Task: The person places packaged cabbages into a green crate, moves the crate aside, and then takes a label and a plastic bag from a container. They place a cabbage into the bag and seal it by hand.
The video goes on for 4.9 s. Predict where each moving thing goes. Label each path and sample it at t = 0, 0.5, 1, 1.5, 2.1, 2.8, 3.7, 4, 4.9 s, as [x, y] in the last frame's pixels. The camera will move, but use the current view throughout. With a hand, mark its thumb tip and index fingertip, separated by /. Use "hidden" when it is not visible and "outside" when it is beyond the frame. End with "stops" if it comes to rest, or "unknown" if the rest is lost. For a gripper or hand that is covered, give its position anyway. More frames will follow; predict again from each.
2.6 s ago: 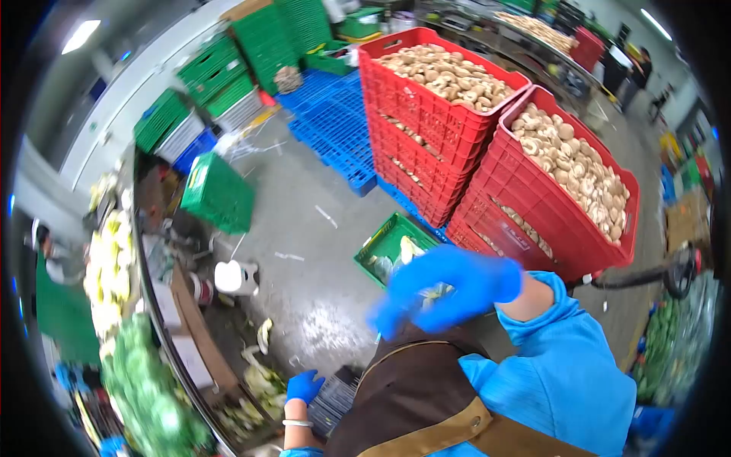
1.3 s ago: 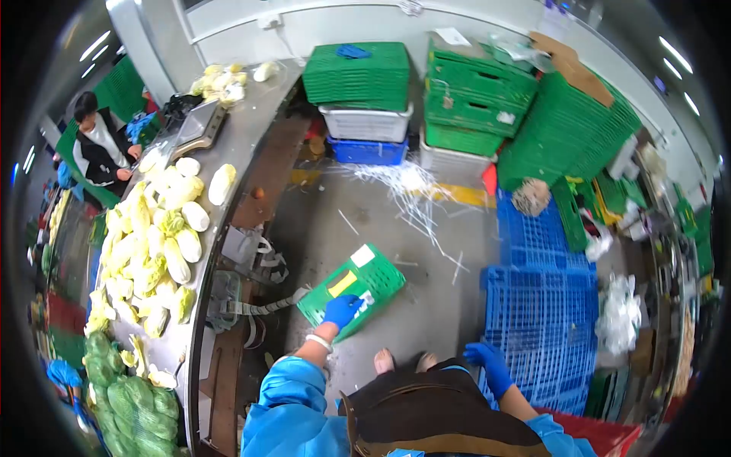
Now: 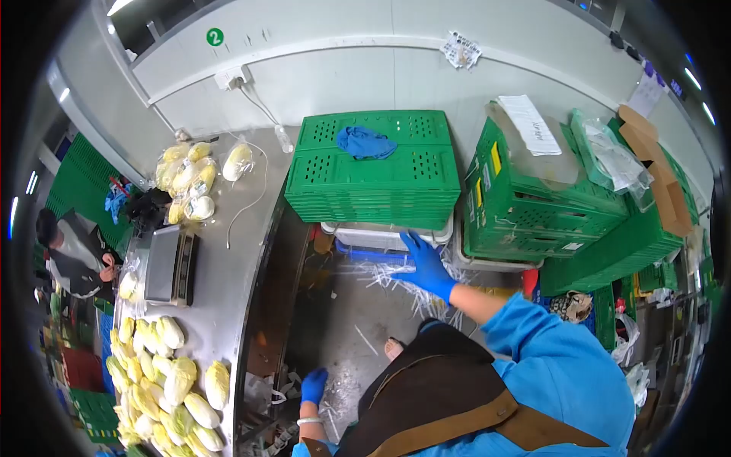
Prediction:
crumpled loose blue gloves: [365, 143] [352, 140] [306, 279] [310, 264] hidden hidden hidden hidden hidden
white charging cable: [254, 200] [254, 200] [254, 200] [254, 200] [254, 200] [254, 200] [254, 200] [254, 200] [258, 125]
left hand: [326, 375]/[323, 371] [319, 349]/[311, 348] [297, 280]/[306, 276] [297, 263]/[298, 263] [282, 259]/[272, 258] [233, 267]/[235, 264] [310, 219]/[304, 212] [297, 217]/[296, 212] [226, 257]/[230, 257]
right hand: [394, 277]/[405, 232] [350, 147]/[349, 132] [292, 266]/[288, 269] [295, 259]/[293, 267] [296, 273]/[296, 279] [247, 250]/[221, 240] [330, 244]/[330, 247] [308, 233]/[311, 238] [230, 134]/[233, 134]

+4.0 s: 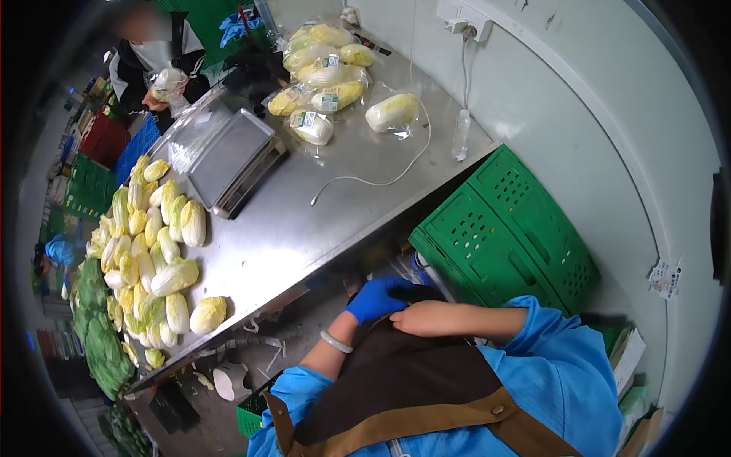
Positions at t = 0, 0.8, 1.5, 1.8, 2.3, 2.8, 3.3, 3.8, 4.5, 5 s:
green folding crate with yellow latches: [508, 234] [508, 234] [508, 234] [512, 251] [516, 249] [533, 250] [510, 259] [537, 253] [485, 208] [499, 213]
white charging cable: [394, 181] [444, 97] [434, 87] stops
left hand: [408, 303]/[411, 286] [300, 221]/[304, 220] [339, 194]/[345, 197] [370, 189]/[375, 188] [494, 263]/[508, 241] [534, 294]/[532, 280] [496, 277]/[495, 265] [516, 202]/[503, 193] [342, 373]/[339, 376] [345, 385]/[341, 383]
right hand: [403, 330]/[401, 329] [410, 88]/[414, 89] [432, 153]/[430, 149] [513, 256]/[525, 250] [568, 228]/[576, 222] [597, 252]/[599, 243] [516, 311]/[518, 307] [572, 333]/[577, 333] [406, 290]/[390, 282] [382, 311]/[383, 304]

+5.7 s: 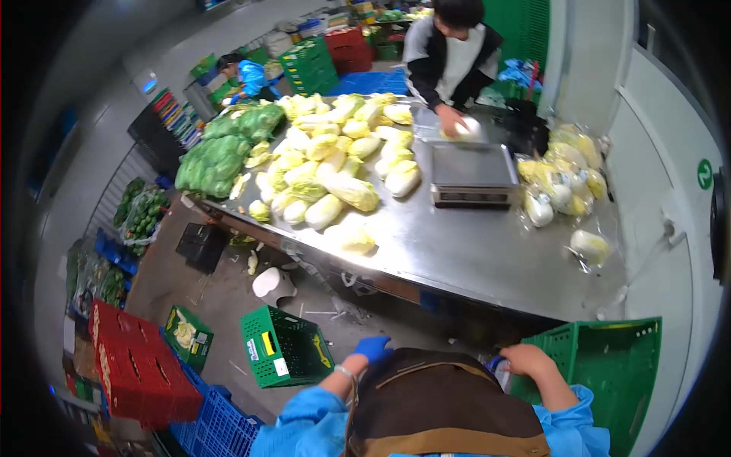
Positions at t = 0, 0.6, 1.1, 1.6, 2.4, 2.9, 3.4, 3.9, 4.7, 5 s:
green folding crate with yellow latches: [594, 377] [595, 374] [576, 415] stops
bagged cabbage: [556, 186] [556, 186] [556, 186] [547, 180] [637, 370] [617, 348] stops
bagged cabbage: [538, 207] [538, 207] [538, 207] [534, 204] [558, 225] [637, 326] [607, 379] stops
bagged cabbage: [589, 246] [589, 246] [589, 246] [589, 246] [589, 246] [589, 246] [589, 246] [590, 237] [620, 410] [596, 424]
left hand: [394, 351]/[389, 337] [446, 222]/[449, 214] [491, 205]/[496, 209] [524, 196]/[529, 205] [551, 214]/[566, 234] [639, 304]/[636, 315] [622, 282]/[628, 274] [594, 237]/[591, 234] [587, 241]/[587, 233] [565, 186]/[574, 166]
right hand: [502, 368]/[505, 356] [512, 348]/[513, 337] [549, 214]/[561, 195] [544, 193]/[560, 183] [636, 377]/[627, 370] [623, 357]/[621, 366] [612, 385]/[606, 386] [628, 373]/[636, 381] [610, 403]/[626, 418] [599, 413]/[595, 426]

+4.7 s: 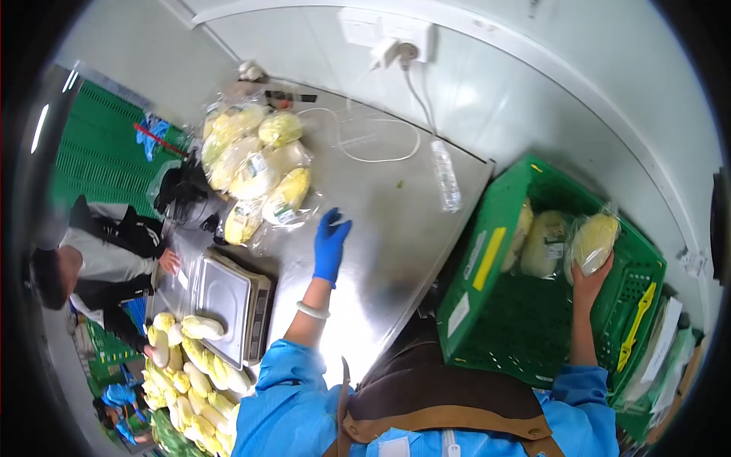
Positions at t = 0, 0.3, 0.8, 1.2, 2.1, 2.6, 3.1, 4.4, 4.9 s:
bagged cabbage: [593, 244] [579, 254] stops
bagged cabbage: [257, 174] [257, 174] [257, 175] [330, 222] [595, 270] stops
bagged cabbage: [287, 197] [287, 197] [287, 197] [287, 197] [287, 197] [305, 188] [608, 267] hidden hidden
bagged cabbage: [280, 129] [280, 129] [280, 129] [280, 129] [280, 129] [280, 129] [280, 129] [267, 131] [290, 141]
bagged cabbage: [232, 162] [232, 162] [232, 162] [232, 162] [232, 162] [232, 162] [232, 162] [235, 155] [230, 184]
left hand: [347, 224]/[336, 209] [264, 201]/[241, 179] [263, 190]/[256, 153] [338, 255]/[341, 231] [336, 219]/[310, 186] [299, 200]/[302, 188] [565, 281]/[593, 229] [236, 176]/[219, 154] [220, 193]/[220, 182]
right hand: [576, 265]/[609, 247] [574, 258]/[582, 254] [537, 251]/[542, 223] [384, 286]/[392, 224] [608, 287]/[595, 282] [560, 286]/[566, 271] [619, 305]/[609, 279] [279, 141]/[263, 121] [286, 128]/[295, 113]

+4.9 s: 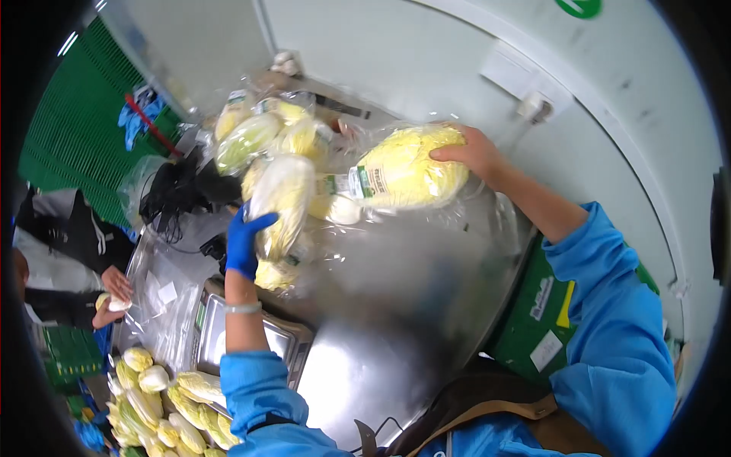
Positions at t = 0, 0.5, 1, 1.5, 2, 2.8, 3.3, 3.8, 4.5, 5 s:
bagged cabbage: [405, 168] [649, 320] [567, 332] [568, 329] stops
bagged cabbage: [281, 206] [376, 321] [546, 313] [633, 358] [601, 339] [590, 340] stops
bagged cabbage: [331, 207] [331, 207] [331, 207] [331, 207] [331, 207] [331, 207] [331, 207] [345, 212] [619, 348] [614, 346]
bagged cabbage: [274, 272] [274, 272] [274, 272] [274, 272] [274, 272] [274, 272] [284, 249] [282, 248] [370, 246] [642, 345]
left hand: [272, 217]/[266, 199] [350, 339]/[372, 309] [535, 341]/[531, 311] [631, 360]/[651, 339] [587, 339]/[595, 325] [402, 307]/[378, 276] [304, 267]/[285, 218] [304, 259]/[282, 220] [381, 262]/[368, 236] [642, 359]/[658, 329]
right hand: [434, 154]/[428, 136] [680, 304]/[671, 285] [592, 312]/[591, 292] [645, 335]/[619, 333] [609, 336]/[594, 337] [599, 344]/[600, 340] [426, 258]/[408, 213] [356, 234]/[353, 193] [618, 361]/[625, 339] [630, 363]/[632, 353]

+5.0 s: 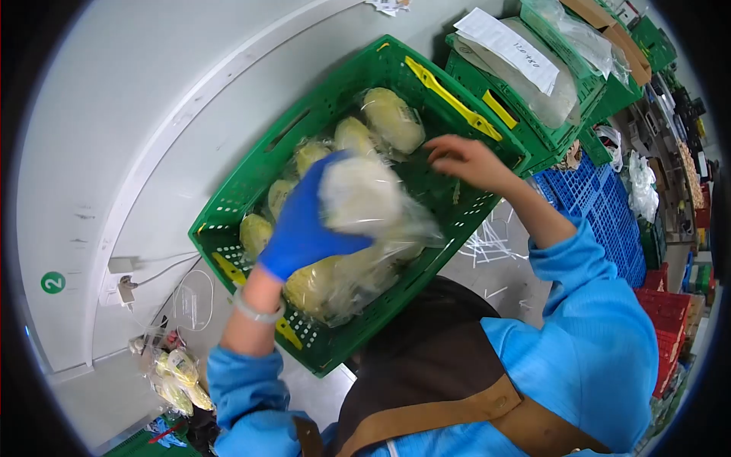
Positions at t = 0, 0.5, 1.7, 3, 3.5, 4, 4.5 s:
bagged cabbage: [363, 200] [410, 196] hidden [414, 183] stops
bagged cabbage: hidden hidden [190, 367] [437, 153] hidden hidden hidden
left hand: [364, 241]/[343, 158] [430, 211]/[450, 182] [191, 370]/[190, 374] [211, 323]/[214, 308] [204, 410]/[207, 411] [179, 408]/[178, 405] [174, 420]/[168, 416]
right hand: [438, 174]/[428, 156] [465, 179]/[461, 168] [388, 278]/[398, 270] [460, 151]/[454, 149] [240, 337]/[231, 342] [231, 378]/[227, 381] [182, 385]/[182, 381]

